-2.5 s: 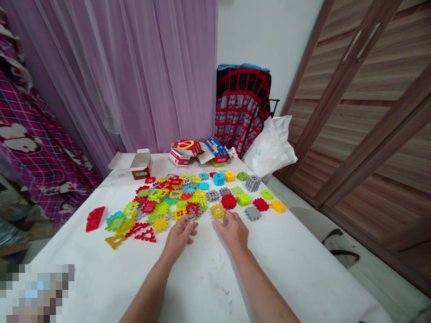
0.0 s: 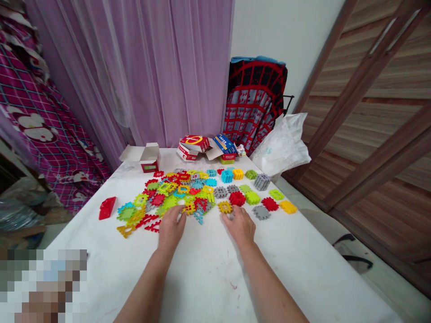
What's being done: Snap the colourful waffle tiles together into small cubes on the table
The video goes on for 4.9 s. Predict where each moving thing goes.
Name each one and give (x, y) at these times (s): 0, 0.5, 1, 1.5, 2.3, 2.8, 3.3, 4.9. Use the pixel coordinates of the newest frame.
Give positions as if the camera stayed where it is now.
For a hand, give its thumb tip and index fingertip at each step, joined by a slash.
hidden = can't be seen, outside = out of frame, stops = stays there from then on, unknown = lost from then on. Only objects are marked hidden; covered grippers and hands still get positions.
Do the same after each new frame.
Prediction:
yellow window waffle tile: (189, 207) (190, 209) (202, 212) (213, 217) (207, 218) (223, 207) stops
left hand: (187, 213)/(188, 209) (189, 216)/(190, 213) (198, 221)/(200, 217) (205, 224)/(205, 214) (202, 217)/(200, 216) (199, 215)/(199, 214) (201, 217)/(200, 215) (159, 207)/(159, 206)
right hand: (224, 214)/(232, 208) (226, 215)/(231, 208) (221, 219)/(220, 208) (213, 226)/(215, 211) (210, 227)/(213, 214) (222, 216)/(228, 209) (225, 212)/(232, 208) (226, 214)/(232, 208)

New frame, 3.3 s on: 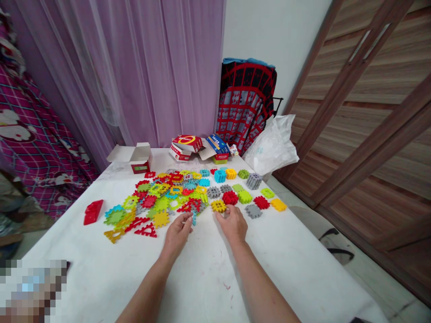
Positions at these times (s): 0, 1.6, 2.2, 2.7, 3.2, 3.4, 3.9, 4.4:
solid yellow waffle tile: (161, 219) (161, 219) (160, 218) (165, 217) (170, 215) (172, 215) (177, 213) hidden
left hand: (194, 217)/(193, 216) (150, 209)/(150, 208) (165, 222)/(158, 214) (157, 212)/(155, 211) unknown
right hand: (218, 212)/(225, 207) (219, 214)/(225, 208) (221, 215)/(225, 207) (224, 215)/(226, 206) (226, 214)/(226, 206) (226, 215)/(225, 208) (225, 214)/(224, 208) (213, 214)/(209, 210)

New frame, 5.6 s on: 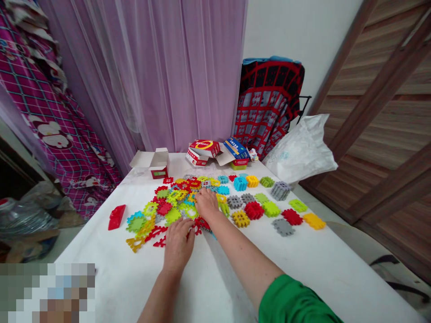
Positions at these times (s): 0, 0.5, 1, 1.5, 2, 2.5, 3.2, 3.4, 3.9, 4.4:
yellow square frame tile: (195, 196) (214, 220) (211, 222) (202, 228) (209, 223) (205, 224) (205, 224) (206, 224) (216, 216) (241, 208)
left hand: (191, 230)/(195, 224) (193, 226)/(196, 221) (206, 228)/(203, 224) (199, 222)/(196, 223) (204, 225)/(202, 221) stops
right hand: (198, 200)/(196, 200) (219, 217)/(218, 218) (214, 226)/(217, 227) (210, 240)/(209, 218) (209, 236)/(214, 220) (211, 235)/(212, 225) (214, 233)/(212, 228) (215, 233)/(213, 228) (224, 225)/(224, 220) (248, 213)/(247, 207)

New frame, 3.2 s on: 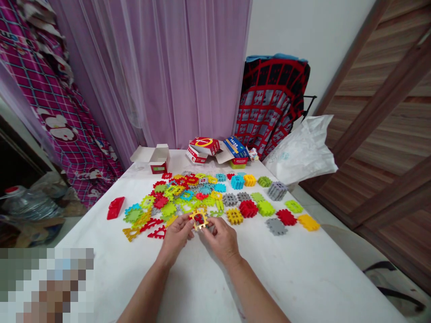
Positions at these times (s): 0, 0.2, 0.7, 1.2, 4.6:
yellow square frame tile: (199, 219) (199, 219) (210, 212) (234, 206) (249, 177)
right hand: (206, 228)/(205, 223) (207, 228)/(206, 223) (216, 220)/(217, 216) (240, 211)/(241, 205) (261, 177)/(253, 168)

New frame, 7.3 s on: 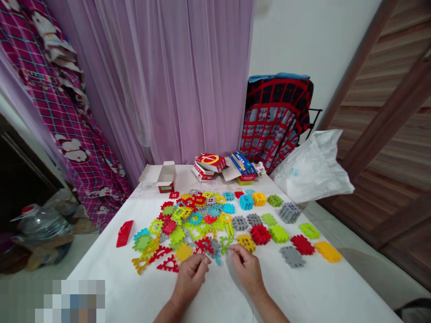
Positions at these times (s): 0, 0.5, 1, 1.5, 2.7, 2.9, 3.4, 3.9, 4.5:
solid red waffle tile: (169, 227) (169, 227) (169, 227) (169, 227) hidden hidden hidden (220, 237) (232, 253)
left hand: (208, 259)/(209, 267) (206, 258)/(210, 270) (174, 206)/(170, 202) (186, 208)/(182, 207) (187, 223)/(189, 219) (187, 222)/(187, 215) (188, 218)/(188, 213) (214, 238)/(211, 239) (228, 255)/(225, 260)

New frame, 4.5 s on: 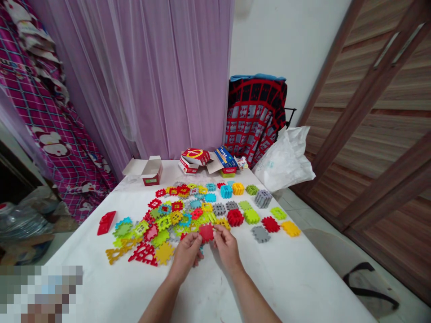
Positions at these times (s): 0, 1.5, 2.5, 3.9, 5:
solid red waffle tile: (206, 232) (247, 231) (271, 222) stops
left hand: (203, 235)/(202, 241) (196, 242)/(201, 243) (194, 236)/(199, 238) (190, 236)/(195, 236) (188, 236)/(195, 238)
right hand: (214, 231)/(212, 228) (245, 236)/(252, 226) (274, 227)/(278, 220) (273, 228)/(277, 221) (272, 228)/(277, 225)

